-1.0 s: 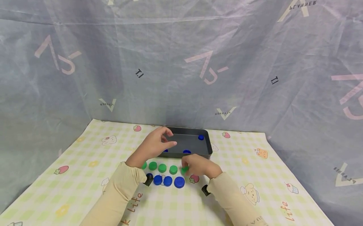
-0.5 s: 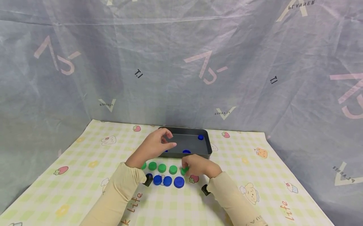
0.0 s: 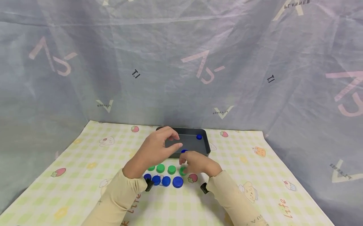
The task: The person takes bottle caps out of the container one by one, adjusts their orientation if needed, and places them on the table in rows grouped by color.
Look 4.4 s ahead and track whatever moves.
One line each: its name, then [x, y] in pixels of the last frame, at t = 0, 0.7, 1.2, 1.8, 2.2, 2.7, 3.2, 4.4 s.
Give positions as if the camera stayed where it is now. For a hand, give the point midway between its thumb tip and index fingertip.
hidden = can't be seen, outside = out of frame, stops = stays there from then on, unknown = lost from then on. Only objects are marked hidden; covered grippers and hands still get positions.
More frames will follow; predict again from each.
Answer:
small blue bottle cap: [163, 151] [163, 151] [163, 151] hidden hidden hidden [170, 141] [175, 145]
left hand: [180, 144] [175, 136] [169, 147] [163, 150] [164, 149] [169, 144] [174, 142] [176, 146]
right hand: [182, 170] [183, 163] [184, 161] [184, 161] [184, 161] [183, 160] [184, 160] [181, 145]

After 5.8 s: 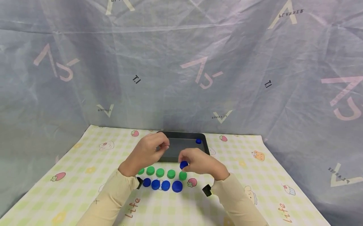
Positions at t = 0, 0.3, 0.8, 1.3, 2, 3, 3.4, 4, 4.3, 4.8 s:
small blue bottle cap: [184, 165] [186, 179] [191, 189] stops
left hand: [168, 147] [170, 150] [171, 151] [171, 151] [180, 152] [188, 154] [182, 155] [181, 155] [180, 155] [181, 152]
right hand: [181, 168] [187, 181] [188, 189] [188, 189] [191, 180] [195, 169] [193, 171] stops

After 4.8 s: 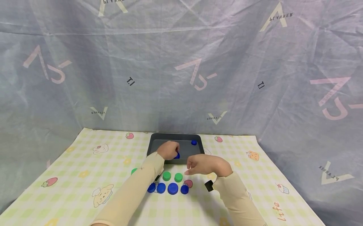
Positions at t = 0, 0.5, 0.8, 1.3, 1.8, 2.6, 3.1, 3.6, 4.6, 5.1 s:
large blue bottle cap: [178, 156] [179, 145] [180, 141] [176, 147] [175, 154] [185, 164] [192, 177] [196, 187] stops
left hand: [177, 154] [181, 142] [180, 138] [176, 146] [175, 153] [169, 153] [169, 152] [168, 152] [168, 154] [181, 144]
right hand: [187, 173] [187, 163] [186, 150] [180, 148] [178, 157] [185, 167] [194, 178] [194, 188] [193, 188] [198, 173]

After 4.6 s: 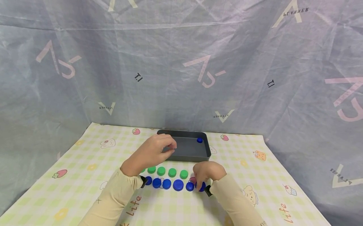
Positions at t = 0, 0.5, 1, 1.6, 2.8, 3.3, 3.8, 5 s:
small blue bottle cap: [200, 140] [200, 140] [200, 140] [202, 141] hidden [205, 145] [200, 123] [176, 145]
left hand: [174, 151] [188, 141] [207, 129] [201, 142] [202, 148] [203, 146] [203, 126] [181, 149]
right hand: [199, 186] [204, 172] [209, 166] [213, 166] [210, 166] [210, 166] [207, 164] [189, 152]

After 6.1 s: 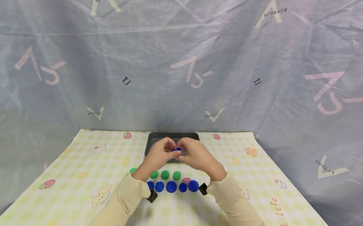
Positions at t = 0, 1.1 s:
small blue bottle cap: [177, 150] [201, 182]
left hand: [179, 151] [162, 152]
right hand: [177, 154] [205, 182]

